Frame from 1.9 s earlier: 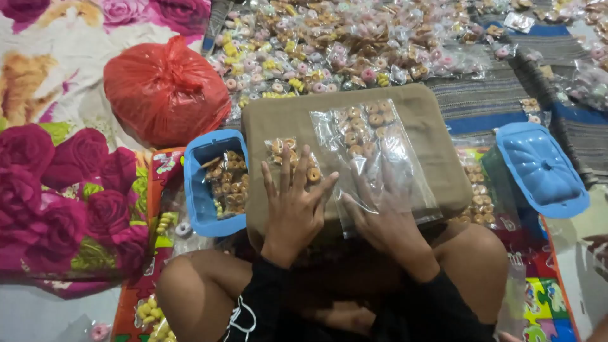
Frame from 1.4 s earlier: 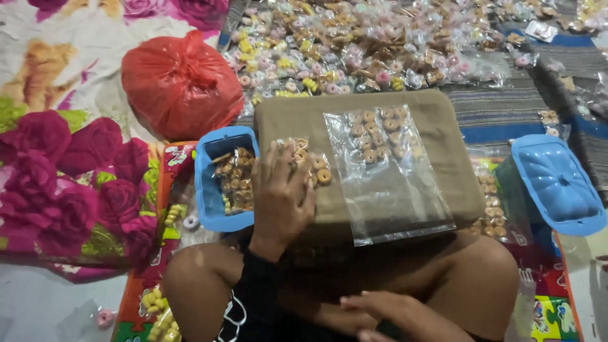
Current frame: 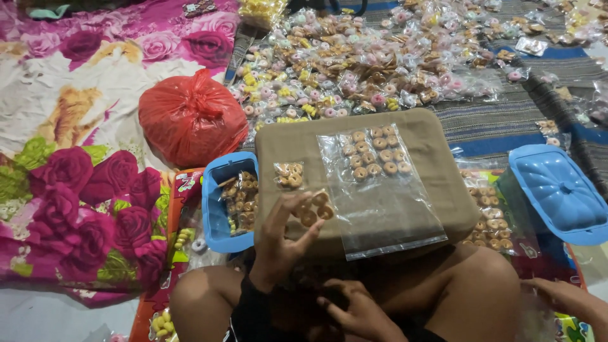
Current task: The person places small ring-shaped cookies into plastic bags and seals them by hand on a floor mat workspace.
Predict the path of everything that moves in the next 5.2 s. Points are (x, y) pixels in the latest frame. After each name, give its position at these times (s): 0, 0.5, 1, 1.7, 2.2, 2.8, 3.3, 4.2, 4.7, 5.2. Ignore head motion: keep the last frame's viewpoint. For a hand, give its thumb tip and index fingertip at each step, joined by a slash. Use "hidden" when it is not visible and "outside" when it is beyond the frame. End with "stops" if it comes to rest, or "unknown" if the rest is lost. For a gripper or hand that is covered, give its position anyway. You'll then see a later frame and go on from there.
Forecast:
small packet of ring cookies: (313, 209) (331, 212) (384, 244) (424, 251) (404, 271) (398, 224) (391, 218) (398, 192) stops
small packet of ring cookies: (289, 175) (289, 175) (289, 175) (289, 175) (289, 175) (289, 175) (289, 175) (289, 175) (304, 188) (355, 241)
left hand: (320, 226)/(310, 193) (327, 224)/(318, 189) (372, 264)/(369, 243) (373, 242)/(371, 221) (371, 242)/(369, 236) (377, 242)/(379, 228) (376, 248)/(377, 230) (385, 252)/(370, 227) (305, 201)/(303, 185) (348, 256)/(353, 244)
right hand: (326, 307)/(329, 288) (334, 308)/(327, 295) (398, 288)/(385, 251) (482, 260)/(457, 265) (449, 270)/(416, 271) (401, 269)/(406, 232) (388, 269)/(388, 227) (392, 249)/(403, 209) (360, 306)/(356, 306) (366, 249)/(358, 233)

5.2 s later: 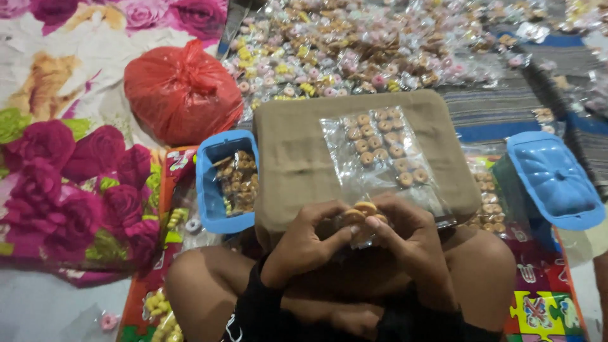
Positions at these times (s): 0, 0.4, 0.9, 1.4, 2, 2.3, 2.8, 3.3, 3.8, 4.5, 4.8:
clear plastic bag of ring cookies: (384, 173) (384, 173) (384, 173) (381, 169) (373, 168) (375, 168) (379, 169) (384, 167) (379, 171) stops
small packet of ring cookies: (362, 219) (358, 224) (366, 225) (433, 234) (372, 201) (369, 196) (366, 183) (377, 174) stops
left hand: (352, 234)/(358, 221) (364, 230)/(358, 223) (372, 230)/(369, 226) (373, 220)/(382, 202) (387, 212)/(386, 200) (385, 218)/(385, 204) (400, 230)/(387, 211) (360, 203)/(356, 170) (320, 180)/(313, 150) (243, 185)/(235, 169) (214, 196)/(208, 190)
right hand: (371, 227)/(363, 211) (368, 236)/(358, 210) (386, 242)/(377, 229) (455, 244)/(457, 227) (388, 232)/(386, 207) (391, 230)/(396, 213) (379, 244)/(377, 240) (380, 219)/(385, 187) (336, 276)/(339, 281) (318, 294)/(323, 292) (312, 287)/(320, 288)

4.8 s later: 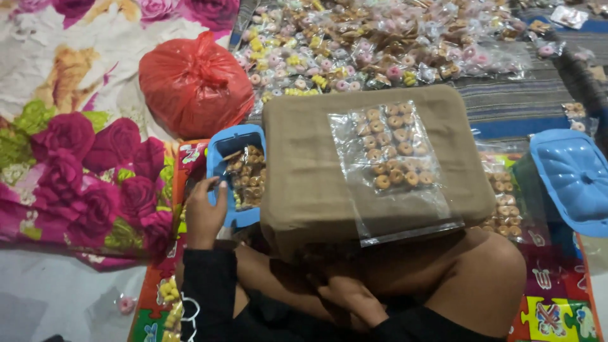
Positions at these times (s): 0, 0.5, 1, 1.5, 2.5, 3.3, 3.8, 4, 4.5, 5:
clear plastic bag of ring cookies: (394, 171) (394, 171) (394, 171) (394, 171) (431, 162) (407, 173) (387, 175) (383, 175) (384, 175) (394, 172)
left hand: (223, 187)/(217, 181) (248, 201)/(241, 183) (252, 195)/(240, 186) (244, 188)/(234, 174) (283, 179)/(288, 161) (343, 213)/(343, 207) (326, 197)/(324, 193) (324, 192)/(321, 189) (326, 186)/(323, 186) (331, 187)/(322, 193)
right hand: (318, 283)/(326, 284) (312, 284)/(311, 275) (312, 285)/(311, 277) (329, 272)/(328, 263) (489, 231)/(491, 226) (478, 209)/(483, 204) (463, 218)/(462, 217) (451, 220)/(459, 219) (450, 207)/(461, 206) (440, 236)/(502, 215)

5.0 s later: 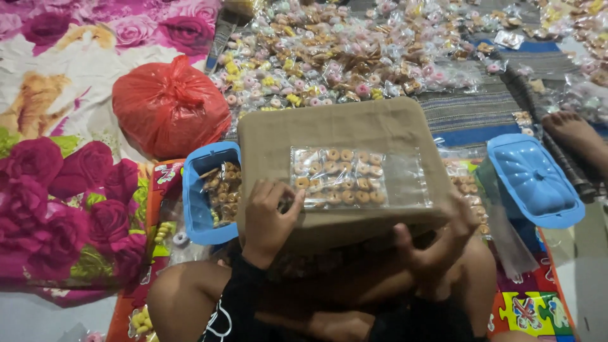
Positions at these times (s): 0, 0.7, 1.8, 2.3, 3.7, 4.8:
clear plastic bag of ring cookies: (360, 178) (361, 175) (360, 177) (358, 188) (365, 184) (382, 206)
left hand: (300, 194)/(292, 201) (307, 201)/(308, 190) (341, 210)/(319, 189) (344, 232)/(344, 192) (340, 220)/(334, 223) (344, 228)/(349, 203)
right hand: (399, 228)/(445, 202) (394, 199)/(395, 210) (419, 199)/(418, 207) (349, 253)/(345, 254) (399, 224)/(403, 224) (375, 237)/(384, 217)

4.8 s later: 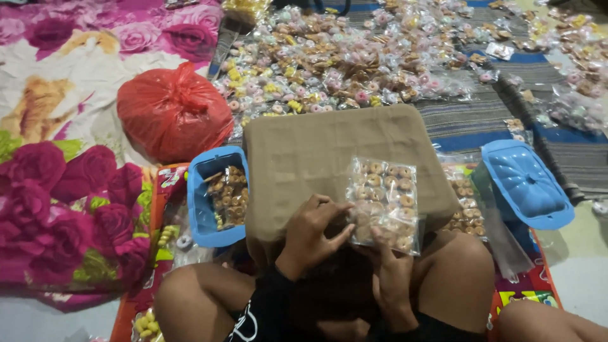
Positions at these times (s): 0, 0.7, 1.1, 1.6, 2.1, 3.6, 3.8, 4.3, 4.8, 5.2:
clear plastic bag of ring cookies: (384, 205) (482, 212) (542, 167) (466, 195) stops
empty clear plastic bag: hidden hidden hidden hidden hidden hidden hidden (502, 238) (515, 242) (520, 246)
left hand: (349, 227)/(353, 202) (361, 235)/(360, 211) (362, 233)/(360, 212) (361, 232)/(360, 213) (256, 212)/(257, 196) (234, 233)/(222, 226) (236, 227)/(226, 221) (236, 230)/(225, 222) stops
right hand: (377, 236)/(385, 217) (447, 253)/(456, 224) (533, 184)/(548, 160) (473, 228)/(476, 204) (537, 202)/outside (438, 270)/(429, 264) (524, 258)/(529, 255) (507, 253)/(507, 250) (529, 250)/(523, 253) (538, 237)/(544, 265)

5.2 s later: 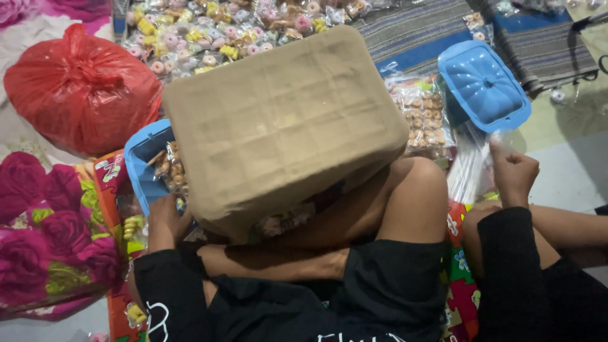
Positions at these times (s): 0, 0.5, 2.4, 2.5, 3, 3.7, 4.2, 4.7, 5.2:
empty clear plastic bag: (478, 157) (488, 157) hidden (530, 71) (275, 124) (262, 107) stops
left hand: (191, 205)/(178, 196) (190, 206)/(176, 202) (187, 199)/(179, 191) (182, 194)/(174, 189) (172, 188)/(165, 186) (176, 196)/(163, 194) (168, 178)/(143, 150) (175, 160)/(155, 136) (142, 159)/(135, 146)
right hand: (495, 144)/(499, 171) (509, 146)/(516, 169) (571, 95)/(564, 94) (511, 97)/(518, 92) (292, 141)/(295, 138) (284, 139)/(280, 114) (283, 137)/(281, 108) (291, 133)/(288, 106) (292, 115)/(294, 105)

